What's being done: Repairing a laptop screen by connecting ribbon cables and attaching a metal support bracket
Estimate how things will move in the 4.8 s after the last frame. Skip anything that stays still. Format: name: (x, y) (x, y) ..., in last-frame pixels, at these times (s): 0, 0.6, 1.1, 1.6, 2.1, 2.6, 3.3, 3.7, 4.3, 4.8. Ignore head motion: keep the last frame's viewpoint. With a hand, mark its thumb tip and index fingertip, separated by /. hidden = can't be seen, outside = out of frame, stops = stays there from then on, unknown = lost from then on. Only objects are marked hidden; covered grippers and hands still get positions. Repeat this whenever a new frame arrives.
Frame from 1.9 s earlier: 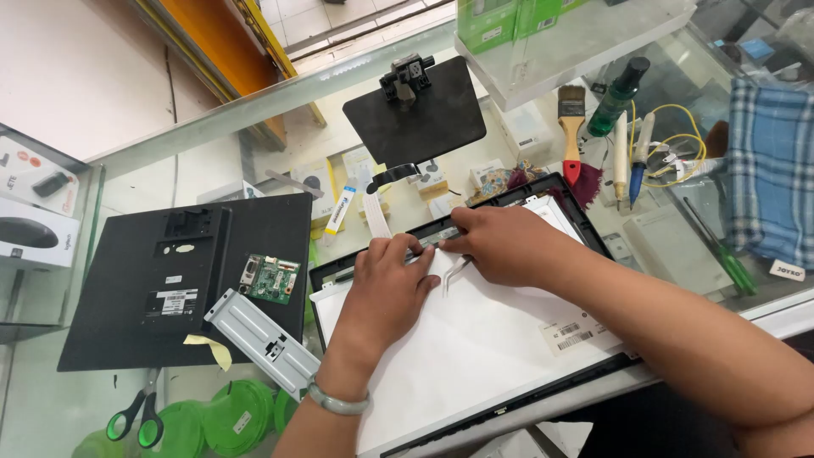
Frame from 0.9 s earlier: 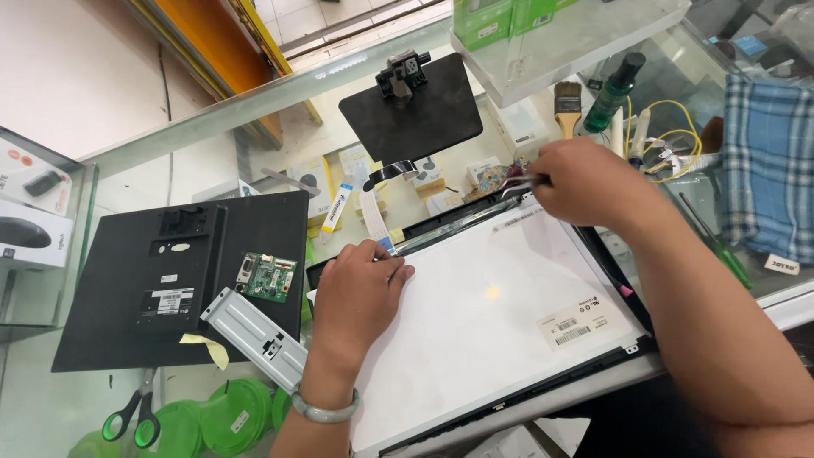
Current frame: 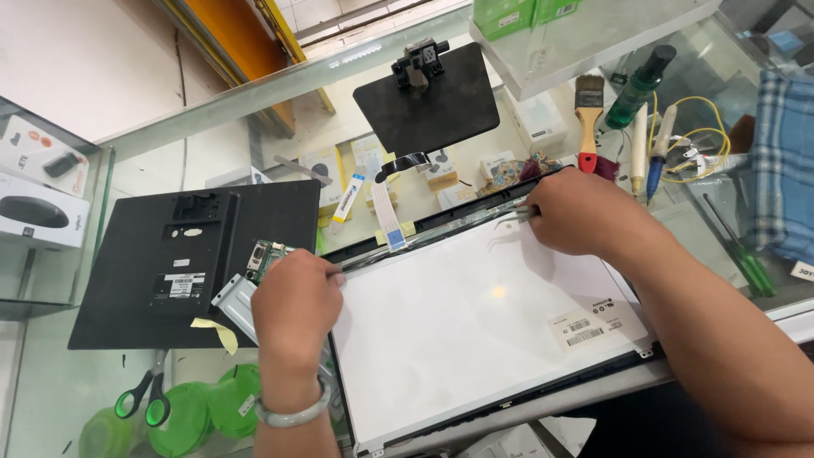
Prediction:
curved metal tweezers: (516, 216) (482, 230) (476, 251) (481, 254) (488, 248) (491, 247) (501, 252) (500, 250) (511, 239) (547, 179)
left hand: (335, 279)/(341, 275) (383, 267)/(389, 256) (386, 274)/(407, 258) (393, 275)/(404, 266) (389, 278)/(397, 274) (387, 279)/(385, 281) (389, 280)/(385, 285) (389, 281)/(369, 293) (383, 264)/(354, 284) (364, 277)/(350, 260)
right hand: (541, 225)/(538, 221) (499, 227)/(477, 214) (496, 242)/(471, 234) (497, 238)/(483, 240) (509, 234)/(500, 236) (528, 229)/(521, 241) (543, 234)/(529, 249) (543, 237)/(533, 247) (553, 227)/(550, 239) (582, 183)/(573, 190)

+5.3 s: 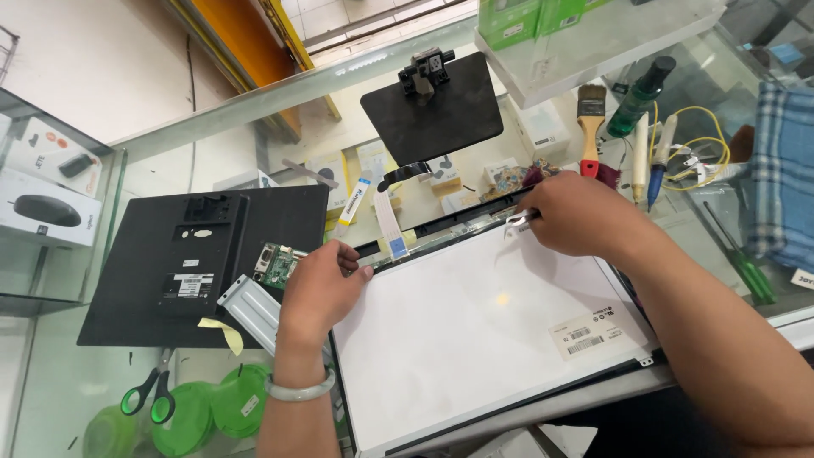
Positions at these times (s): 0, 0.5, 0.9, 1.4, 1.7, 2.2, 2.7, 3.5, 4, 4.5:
white-backed LCD panel: (486, 331) (483, 332) (482, 333) (485, 331) (488, 330) (484, 331) (481, 316) (477, 317) (476, 317) (477, 325)
curved metal tweezers: (519, 220) (491, 247) (490, 247) (500, 235) (530, 216) (509, 221) (491, 243) (513, 220) (499, 232) (530, 200)
left hand: (366, 273)/(355, 261) (370, 271)/(356, 258) (384, 263)/(367, 244) (373, 276)/(352, 254) (374, 279)/(396, 253) (408, 276)/(434, 264) (433, 274)/(441, 256) (434, 274)/(439, 258) (434, 275)/(435, 255) (404, 258)/(394, 252)
right hand: (539, 218)/(534, 218) (509, 240)/(483, 232) (503, 237)/(479, 230) (525, 231)/(504, 230) (557, 221)/(554, 222) (529, 218)/(520, 219) (515, 237)/(478, 240) (547, 220)/(533, 231) (531, 227)/(490, 230) (559, 197)/(544, 215)

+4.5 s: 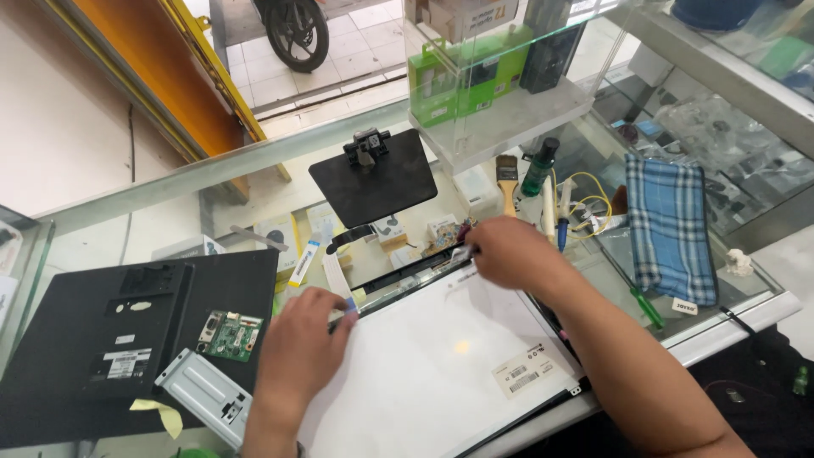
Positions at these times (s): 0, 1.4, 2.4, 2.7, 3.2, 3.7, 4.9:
white-backed LCD panel: (426, 375) (420, 349) (404, 265) (389, 269) (390, 266) (387, 270) (304, 209)
curved metal tweezers: (463, 254) (506, 217) (556, 154) (545, 160) (550, 170) (540, 173) (517, 181)
flat ribbon cable with yellow tape: (332, 263) (303, 244) (296, 134) (293, 132) (287, 118) (290, 130) (118, 150)
left hand: (354, 315)/(344, 311) (289, 346)/(276, 328) (269, 287)/(256, 261) (271, 287)/(249, 260) (263, 294)/(239, 271) (267, 288)/(247, 271) (174, 289)/(150, 270)
right hand: (486, 251)/(476, 267) (488, 244)/(496, 243) (519, 170)/(532, 157) (511, 176)/(521, 161) (519, 182)/(508, 169) (512, 182)/(501, 171) (502, 163)/(485, 172)

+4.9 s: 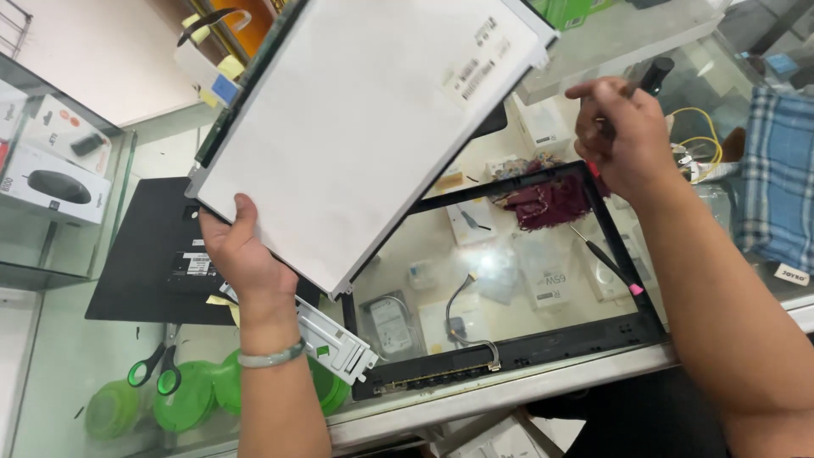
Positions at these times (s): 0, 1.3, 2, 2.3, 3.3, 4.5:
white-backed LCD panel: (369, 127) (371, 130) (401, 129) (408, 138) (383, 129) (527, 187)
curved metal tweezers: (613, 108) (495, 197) (482, 304) (473, 370) hidden hidden
flat ribbon cable with yellow tape: (191, 53) (205, 73) (235, 34) (259, 56) (190, 56) (305, 111)
thin wire cable with white plug: (449, 316) (449, 316) (449, 316) (482, 364) (436, 334) (436, 334)
black screwdriver with pink cap: (608, 262) (608, 262) (608, 262) (608, 262) (595, 250) hidden
left hand: (244, 196)/(223, 176) (260, 200)/(225, 182) (288, 201)/(258, 191) (283, 208)/(248, 186) (272, 193)/(240, 178) (209, 229)/(290, 194)
right hand: (599, 84)/(574, 95) (508, 170)/(491, 153) (455, 318)/(455, 316) (512, 377)/(500, 363) (602, 270)/(614, 260) (610, 244)/(632, 138)

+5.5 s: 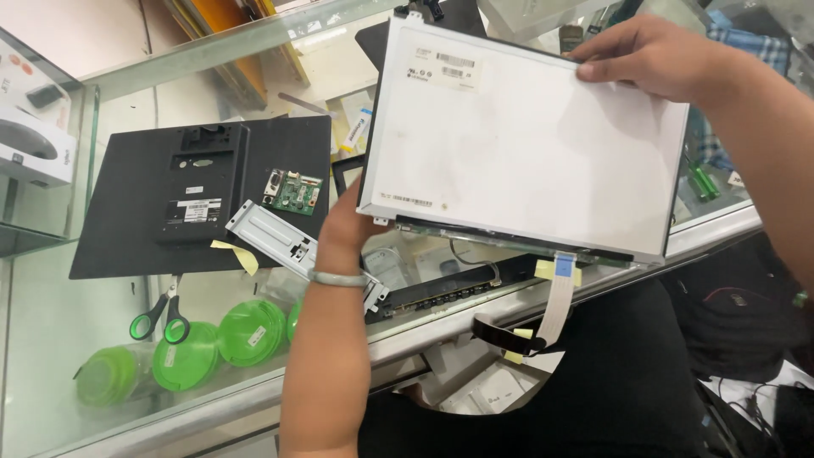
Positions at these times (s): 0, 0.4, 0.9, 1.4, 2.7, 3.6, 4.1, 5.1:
white-backed LCD panel: (524, 142) (571, 121) (511, 180) (465, 208) (467, 209) (472, 217) (476, 209) (474, 206)
curved metal tweezers: (579, 55) (545, 72) (508, 92) hidden (513, 95) stops
flat ribbon cable with yellow tape: (549, 328) (561, 310) (545, 337) (549, 339) (557, 333) (511, 215) (557, 256) (598, 304)
left hand: (449, 203)/(444, 168) (467, 286)/(473, 272) (474, 272)/(494, 263) (457, 255)/(474, 239) (349, 177)/(340, 161) (359, 173)/(351, 180) (479, 249)/(490, 238) (532, 278)/(527, 269)
right hand: (582, 73)/(570, 68) (634, 48)/(626, 37) (541, 109)/(533, 104) (464, 132)/(461, 136) (580, 290)/(544, 268) (534, 251)/(548, 246) (549, 256)/(548, 254) (560, 275)/(557, 269)

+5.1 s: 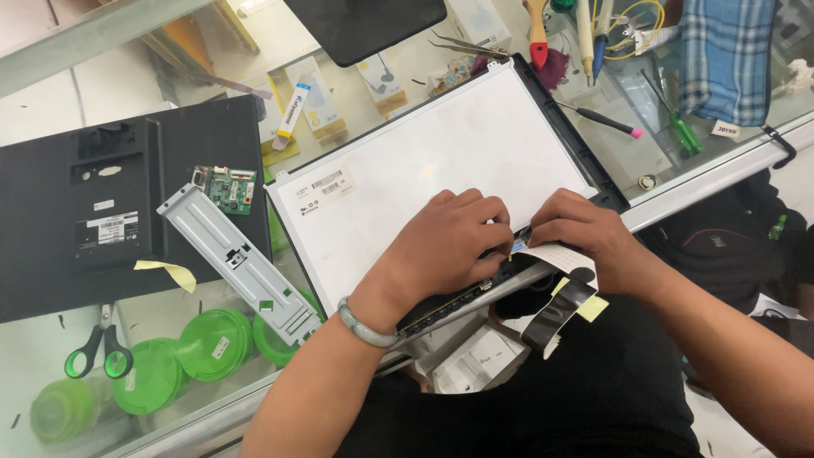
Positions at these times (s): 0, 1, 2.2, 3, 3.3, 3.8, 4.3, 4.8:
white-backed LCD panel: (432, 184) (434, 183) (442, 195) (434, 211) (436, 209) (436, 211) (444, 215) (442, 218)
flat ribbon cable with yellow tape: (572, 282) (488, 184) (516, 222) (531, 243) (537, 249) (551, 258) (537, 296) (539, 318)
left hand: (502, 258)/(497, 249) (487, 243)/(479, 230) (352, 142)/(351, 139) (370, 132)/(379, 148) (283, 165)/(287, 177) (322, 171)/(324, 174) (361, 169)/(346, 172) (393, 168)/(371, 172)
right hand: (531, 254)/(528, 247) (511, 223)/(522, 219) (527, 227)/(534, 227) (533, 240)/(536, 240) (536, 242)/(537, 242) (546, 252)/(544, 251) (537, 281)/(538, 263) (546, 277)/(532, 272)

